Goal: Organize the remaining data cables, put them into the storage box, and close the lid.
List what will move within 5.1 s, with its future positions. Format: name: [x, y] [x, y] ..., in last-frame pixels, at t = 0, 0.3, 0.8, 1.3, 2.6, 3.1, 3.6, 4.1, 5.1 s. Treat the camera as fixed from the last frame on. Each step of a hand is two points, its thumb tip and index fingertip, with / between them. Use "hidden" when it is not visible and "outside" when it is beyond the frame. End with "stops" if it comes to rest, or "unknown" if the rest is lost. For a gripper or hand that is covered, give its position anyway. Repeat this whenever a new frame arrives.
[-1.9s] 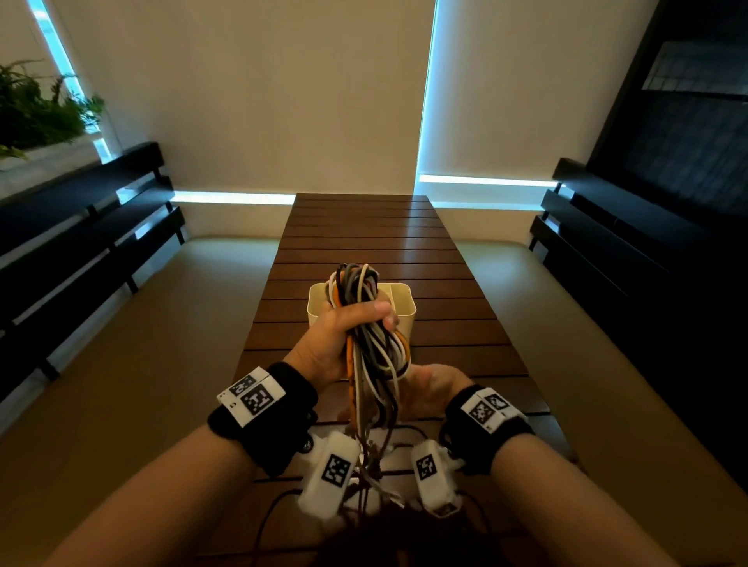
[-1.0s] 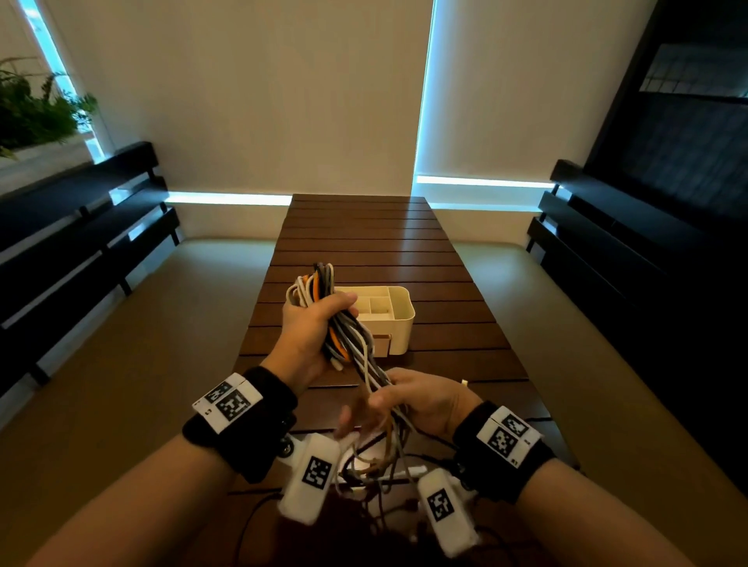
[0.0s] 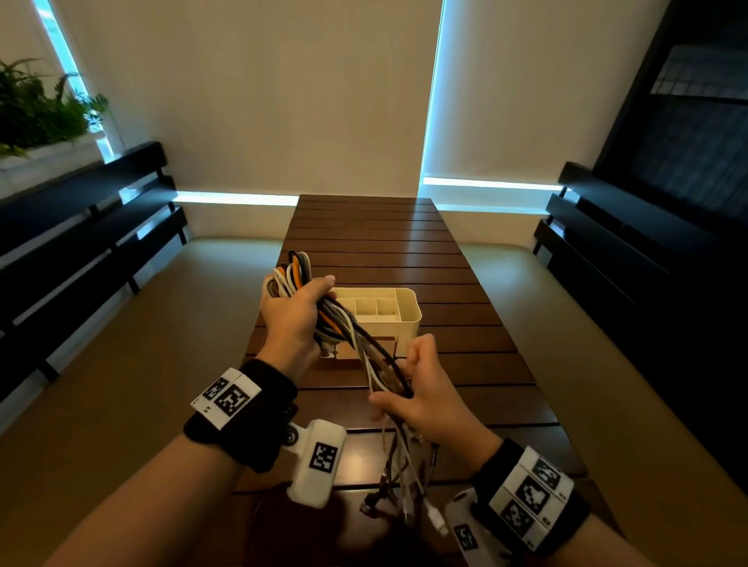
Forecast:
bundle of multicolored data cables: [318, 310] [341, 315] [367, 370] [369, 392] [370, 430] [363, 421] [371, 393] [374, 393] [366, 386]
left hand: [332, 279]/[314, 274] [359, 286]/[355, 293] [393, 360]/[392, 353] [393, 387]/[396, 388] [396, 436]/[401, 409] [391, 419]/[402, 402] [375, 384]/[395, 368] [387, 380]/[403, 360] [385, 403]/[386, 380]
right hand: [374, 393]/[400, 364] [352, 408]/[352, 407] [391, 379]/[379, 376] [389, 360]/[401, 365] [401, 402]/[403, 394] [391, 375]/[375, 326] [385, 382]/[380, 405] [389, 370]/[375, 371] [411, 362]/[415, 362]

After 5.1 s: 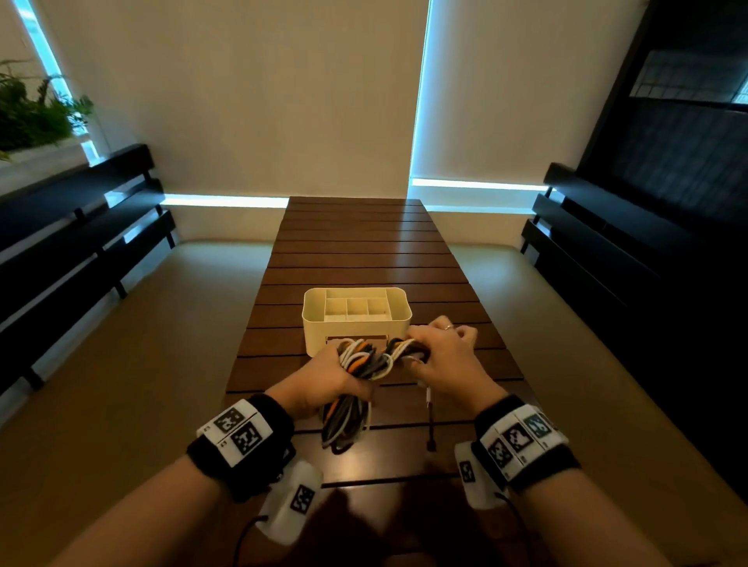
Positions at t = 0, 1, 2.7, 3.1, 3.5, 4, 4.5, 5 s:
bundle of multicolored data cables: [356, 383] [334, 391] [357, 379] [357, 373] [372, 368] [338, 360] [346, 369] [350, 367]
left hand: [375, 399]/[376, 376] [349, 401]/[361, 376] [378, 348]/[380, 338] [376, 349]/[371, 330] [386, 356]/[381, 337] [347, 345]/[344, 335] [355, 353]/[347, 338] [354, 347]/[348, 339]
right hand: [401, 359]/[405, 359] [393, 350]/[395, 294] [376, 334]/[348, 325] [357, 398]/[355, 327] [406, 356]/[490, 317] [404, 405]/[399, 425] [390, 410]/[386, 410] [395, 424]/[392, 429]

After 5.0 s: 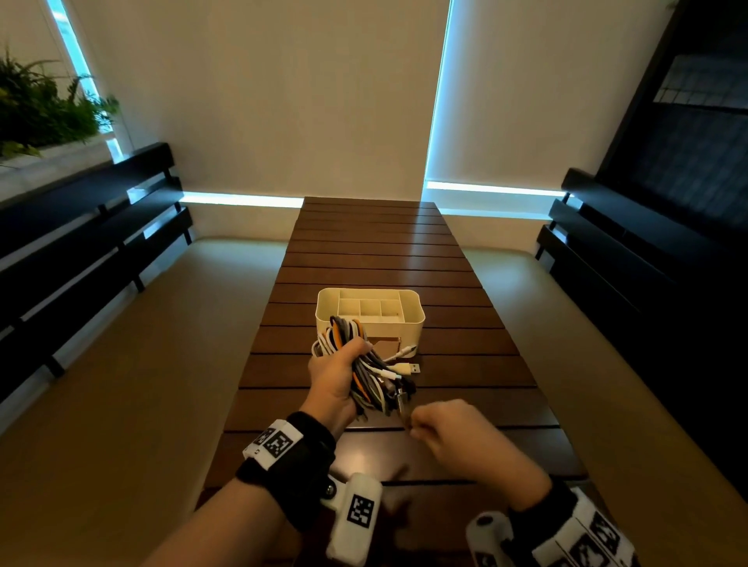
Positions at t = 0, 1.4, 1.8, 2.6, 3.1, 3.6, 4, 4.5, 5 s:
bundle of multicolored data cables: [365, 367] [363, 360] [377, 375] [378, 382] [378, 373] [391, 376] [398, 366] [410, 361] [400, 381]
cream storage box with compartments: [370, 319] [370, 319] [370, 319] [370, 319] [370, 319] [370, 319] [370, 319] [371, 312] [383, 344]
left hand: [368, 347]/[363, 339] [380, 348]/[370, 340] [392, 367]/[393, 352] [385, 364]/[399, 351] [386, 357]/[403, 348] [406, 362]/[415, 347] [394, 312]/[398, 330] [367, 335]/[372, 303] [374, 368]/[384, 359]
right hand: [408, 426]/[405, 431] [367, 411]/[371, 406] [376, 377]/[378, 374] [388, 365]/[394, 360] [359, 384]/[388, 359] [366, 400]/[378, 347] [372, 376]/[377, 358] [397, 359]/[389, 359] [388, 380]/[379, 384]

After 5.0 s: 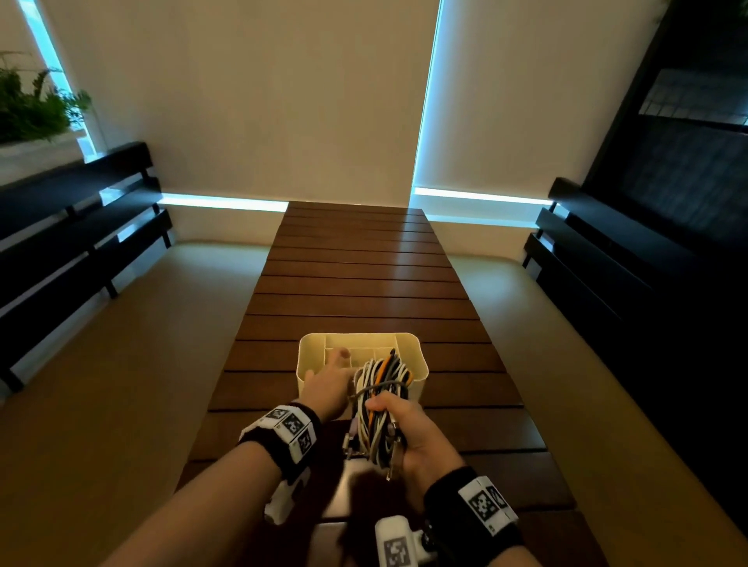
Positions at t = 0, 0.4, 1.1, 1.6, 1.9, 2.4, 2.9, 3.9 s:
bundle of multicolored data cables: [379, 409] [391, 441] [396, 428] [396, 425] [351, 455] [343, 469] [350, 493] [351, 500]
cream storage box with compartments: [362, 366] [366, 412] stops
small pinkish drawer: hidden hidden [340, 485] [345, 516] [335, 543] [335, 537] [350, 543] [354, 547]
left hand: [353, 390]/[364, 379] [358, 441]/[373, 425] [365, 477]/[359, 462] [368, 528]/[371, 504] [325, 481]/[321, 468] [328, 504]/[318, 502] [329, 497]/[322, 489] [325, 528]/[324, 496]
right hand: [365, 409]/[356, 413] [379, 435]/[367, 446] [386, 421]/[375, 432] [373, 432]/[377, 419] [335, 493]/[357, 426] [353, 527]/[354, 436] [358, 505]/[343, 460] [354, 521]/[356, 462]

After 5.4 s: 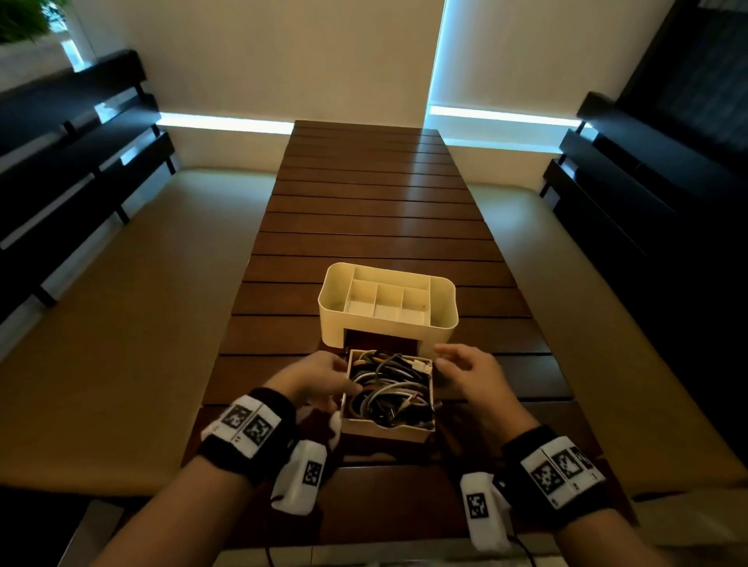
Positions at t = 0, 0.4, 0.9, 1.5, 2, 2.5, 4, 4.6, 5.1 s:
bundle of multicolored data cables: [389, 389] [386, 389] [384, 392] [402, 393] [406, 394] [403, 392] [382, 384] stops
cream storage box with compartments: [388, 306] [388, 306] [388, 306] [388, 306] [388, 306] [388, 306] [391, 316] [386, 327] [387, 330]
left hand: [362, 386]/[354, 376] [367, 377]/[353, 381] [368, 380]/[348, 349] [418, 405]/[417, 385] [413, 391]/[418, 352] [418, 412]/[422, 402] [414, 416]/[419, 407] [414, 406]/[423, 393] [413, 401]/[404, 396]
right hand: [437, 359]/[430, 345] [409, 398]/[417, 397] [408, 390]/[405, 389] [429, 405]/[425, 395] [414, 386]/[429, 379] [420, 408]/[425, 388] [442, 336]/[403, 299] [430, 348]/[399, 315] [437, 351]/[401, 320]

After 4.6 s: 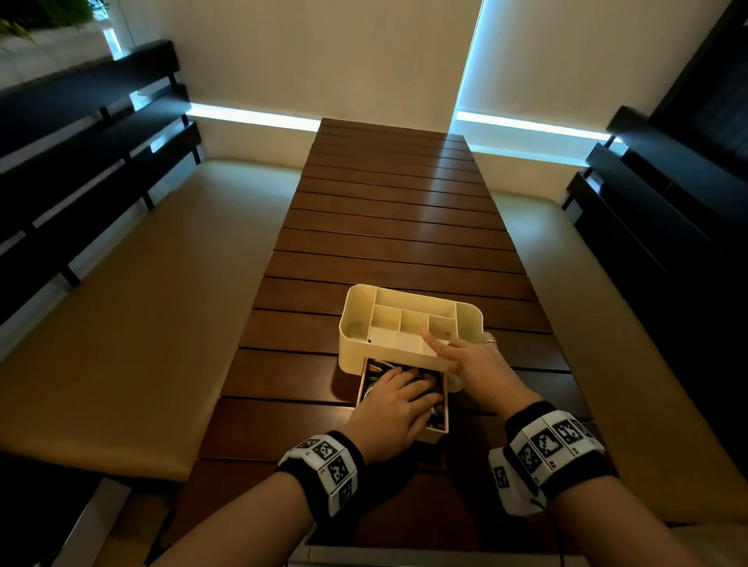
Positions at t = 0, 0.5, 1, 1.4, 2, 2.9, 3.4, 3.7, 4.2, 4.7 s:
bundle of multicolored data cables: [400, 383] [397, 384] [381, 397] [369, 385] [387, 334] [406, 277] stops
cream storage box with compartments: [409, 333] [410, 337] [401, 359] [401, 351] [403, 337] [411, 255] [406, 260] [406, 259] [405, 263] [407, 253]
small pinkish drawer: [402, 401] [402, 400] [396, 406] [395, 395] [405, 287] stops
left hand: [432, 415]/[441, 403] [430, 410]/[422, 404] [401, 427]/[393, 424] [395, 429]/[418, 394] [358, 385]/[368, 367] [375, 279]/[389, 236] [358, 267]/[359, 253] [360, 266]/[359, 261] [370, 269]/[358, 277] [371, 256]/[372, 236]
right hand: [451, 358]/[422, 323] [458, 362]/[424, 328] [458, 379]/[416, 348] [456, 382]/[414, 344] [431, 374]/[423, 342] [427, 294]/[437, 243] [438, 296]/[463, 250] [443, 306]/[459, 254] [448, 277]/[448, 281] [446, 277]/[456, 240]

